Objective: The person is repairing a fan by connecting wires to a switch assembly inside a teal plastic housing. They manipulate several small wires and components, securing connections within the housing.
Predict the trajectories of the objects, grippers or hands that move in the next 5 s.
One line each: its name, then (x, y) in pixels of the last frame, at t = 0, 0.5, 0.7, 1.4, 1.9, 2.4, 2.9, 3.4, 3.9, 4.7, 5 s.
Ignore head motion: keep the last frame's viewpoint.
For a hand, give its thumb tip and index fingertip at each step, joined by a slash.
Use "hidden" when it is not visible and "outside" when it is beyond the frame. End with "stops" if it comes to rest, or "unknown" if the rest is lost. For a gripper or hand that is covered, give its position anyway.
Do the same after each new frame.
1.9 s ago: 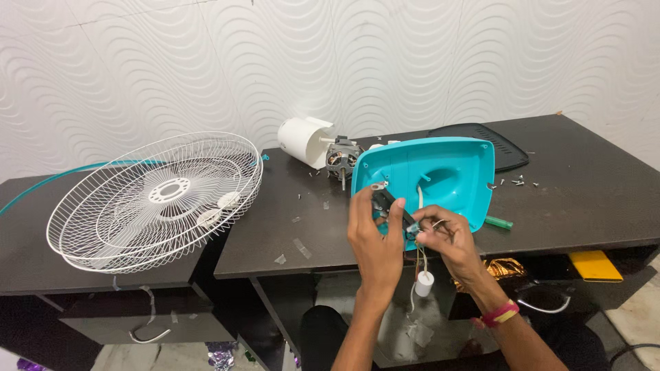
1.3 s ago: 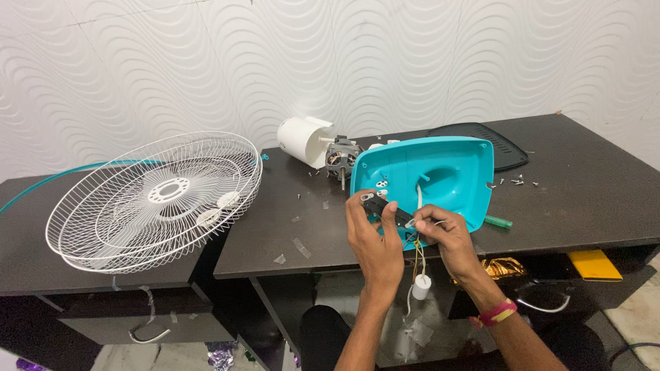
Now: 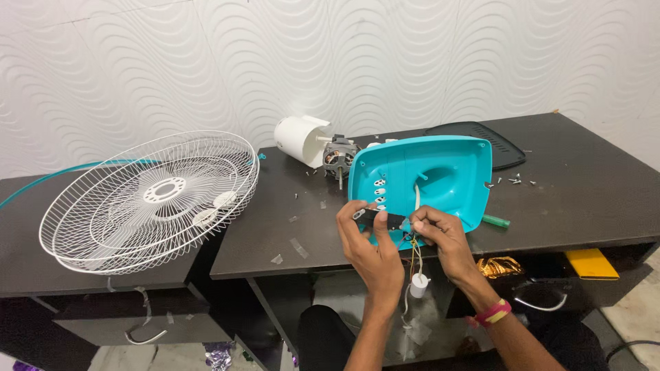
black fan switch assembly: (381, 220) (395, 211) (391, 209) (395, 215) (385, 211) (389, 198) (384, 199) stops
left hand: (382, 211)/(367, 205) (402, 203)/(383, 192) (396, 201)/(378, 188) (408, 217)/(385, 172) (411, 210)/(367, 177) (390, 207)/(371, 188) (380, 210)/(373, 204) stops
right hand: (418, 221)/(413, 230) (413, 225)/(413, 221) (417, 223)/(414, 221) (409, 224)/(405, 225) (399, 230)/(398, 220) (396, 219)/(395, 217) stops

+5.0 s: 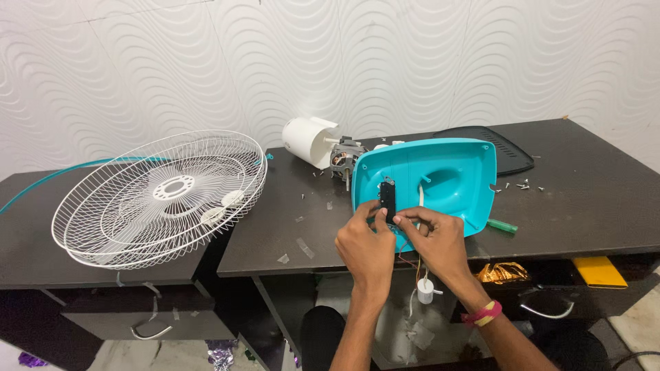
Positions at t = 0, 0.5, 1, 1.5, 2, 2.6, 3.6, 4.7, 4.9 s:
black fan switch assembly: (388, 202) (387, 201) (387, 200) (397, 209) (398, 210) (399, 234) (400, 245) (406, 234) (409, 236)
left hand: (382, 212)/(375, 204) (382, 212)/(375, 204) (382, 211)/(376, 203) (389, 219)/(385, 217) (401, 220)/(395, 219) (407, 240)/(393, 206) (407, 241)/(395, 231) (415, 228)/(408, 222) (416, 228)/(411, 224)
right hand: (398, 220)/(400, 214) (399, 221)/(400, 215) (400, 220)/(401, 214) (402, 234)/(407, 222) (421, 227)/(418, 220) (419, 228)/(415, 220) (419, 227)/(415, 228) (423, 222)/(423, 222) (420, 229)/(423, 226)

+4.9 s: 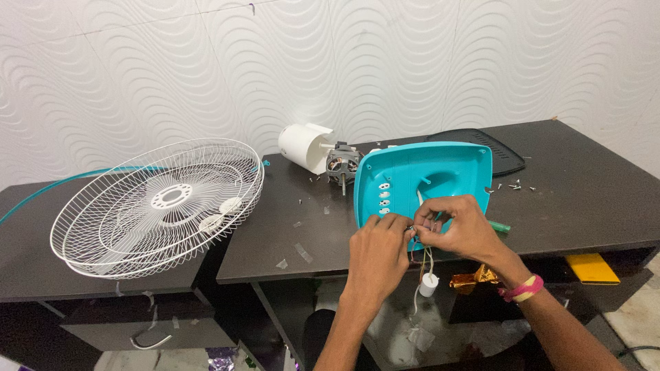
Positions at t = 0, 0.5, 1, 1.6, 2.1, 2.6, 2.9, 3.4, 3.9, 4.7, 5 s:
black fan switch assembly: (406, 238) (400, 248) (398, 241) (402, 244) (397, 251) (399, 261) (398, 257) stops
left hand: (413, 231)/(408, 226) (404, 232)/(404, 237) (409, 235)/(406, 230) (406, 227)/(399, 224) (394, 230)/(406, 228) (406, 245)/(409, 236) (398, 238)/(407, 233) stops

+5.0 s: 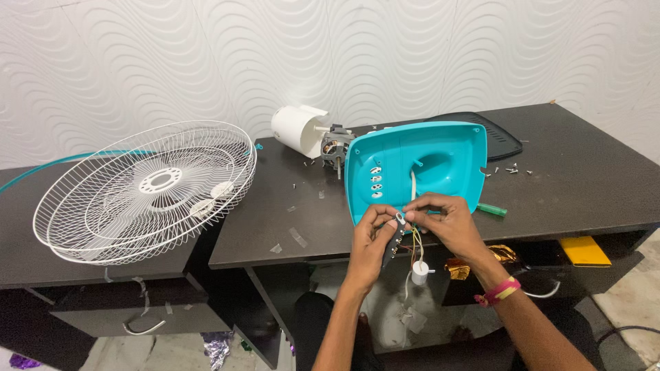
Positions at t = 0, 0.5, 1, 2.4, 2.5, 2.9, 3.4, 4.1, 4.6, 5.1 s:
right hand: (409, 214)/(406, 211) (409, 214)/(406, 211) (412, 213)/(411, 215) (412, 219)/(410, 213) (412, 219)/(411, 214) (413, 223)/(413, 221) (415, 214)/(412, 212) (416, 210)/(414, 209) (419, 212)/(417, 210) (419, 204)/(419, 207)

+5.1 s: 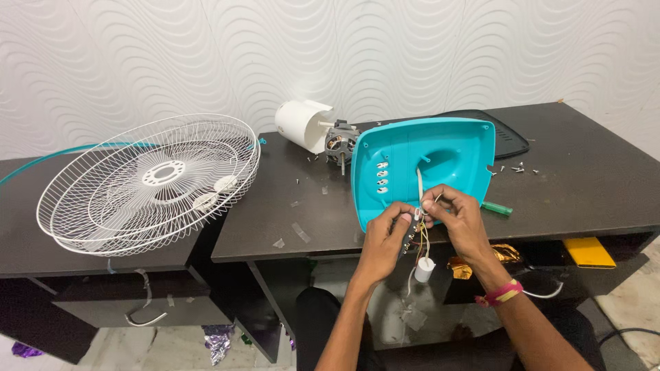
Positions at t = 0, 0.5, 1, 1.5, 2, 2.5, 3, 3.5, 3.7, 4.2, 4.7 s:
black fan switch assembly: (409, 234) (401, 239) (399, 234) (397, 228) (399, 226) (398, 227) (400, 228) (394, 227) stops
short thin white wire: (436, 199) (432, 199) (426, 207) (426, 220) (423, 223) (422, 231) (421, 227) (429, 212) hidden hidden hidden
left hand: (408, 214)/(416, 215) (406, 214)/(415, 210) (396, 207)/(407, 195) (387, 199)/(393, 192) (387, 199)/(395, 195) (386, 200)/(390, 194) (390, 201)/(394, 195) (382, 200)/(387, 195) (381, 197)/(383, 193) stops
right hand: (425, 202)/(424, 205) (424, 206)/(422, 196) (424, 208)/(431, 203) (417, 227)/(415, 222) (423, 225)/(421, 223) (424, 225)/(420, 227) (423, 234)/(425, 208) (419, 224)/(414, 214) (413, 231)/(411, 227) (408, 231)/(410, 226) (407, 234)/(410, 229)

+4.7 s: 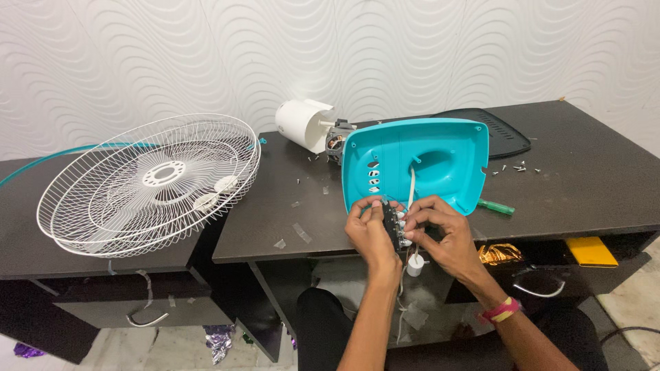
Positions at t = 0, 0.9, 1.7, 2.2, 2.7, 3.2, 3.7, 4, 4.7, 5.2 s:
right hand: (406, 234)/(409, 229) (408, 233)/(409, 229) (410, 234)/(410, 227) (411, 235)/(411, 227) (409, 235)/(411, 222) (414, 237)/(419, 218) (416, 232)/(429, 219) (415, 236)/(415, 224) (415, 235)/(414, 222) (426, 222)/(427, 213)

